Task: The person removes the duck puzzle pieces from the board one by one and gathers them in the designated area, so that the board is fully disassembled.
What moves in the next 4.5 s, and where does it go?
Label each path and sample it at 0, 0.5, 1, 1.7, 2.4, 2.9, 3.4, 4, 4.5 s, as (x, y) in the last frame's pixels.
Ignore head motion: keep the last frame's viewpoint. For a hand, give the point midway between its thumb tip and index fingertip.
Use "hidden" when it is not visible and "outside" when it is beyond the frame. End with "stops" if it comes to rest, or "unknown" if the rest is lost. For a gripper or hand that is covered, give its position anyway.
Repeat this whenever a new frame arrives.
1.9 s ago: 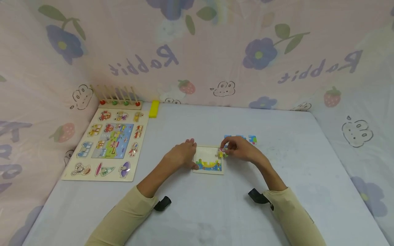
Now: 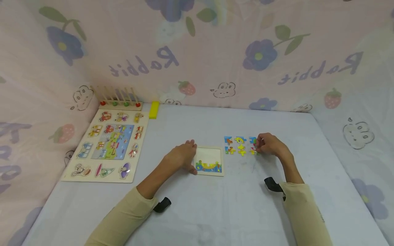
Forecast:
blue and green corner jigsaw piece: (200, 166) (200, 166) (200, 166) (200, 166) (200, 166) (201, 166) (219, 154) (230, 162) (230, 162)
right hand: (260, 149) (255, 147) (228, 152) (207, 164) (205, 165) (205, 164) (225, 151) (234, 156) (232, 157)

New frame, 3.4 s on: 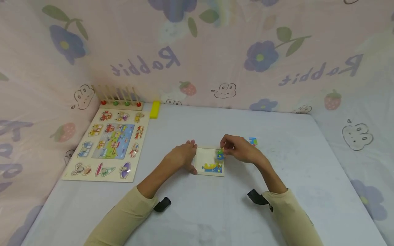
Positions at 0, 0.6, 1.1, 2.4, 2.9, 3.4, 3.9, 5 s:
blue and green corner jigsaw piece: (220, 154) (231, 162) (231, 162) hidden hidden (231, 162) (231, 162) hidden
yellow and blue edge jigsaw piece: (209, 167) (209, 167) (209, 167) (208, 168) (212, 164) (239, 157) (243, 162) hidden
right hand: (225, 151) (234, 157) (233, 157) (215, 168) (219, 162) (244, 156) (248, 160) (223, 165)

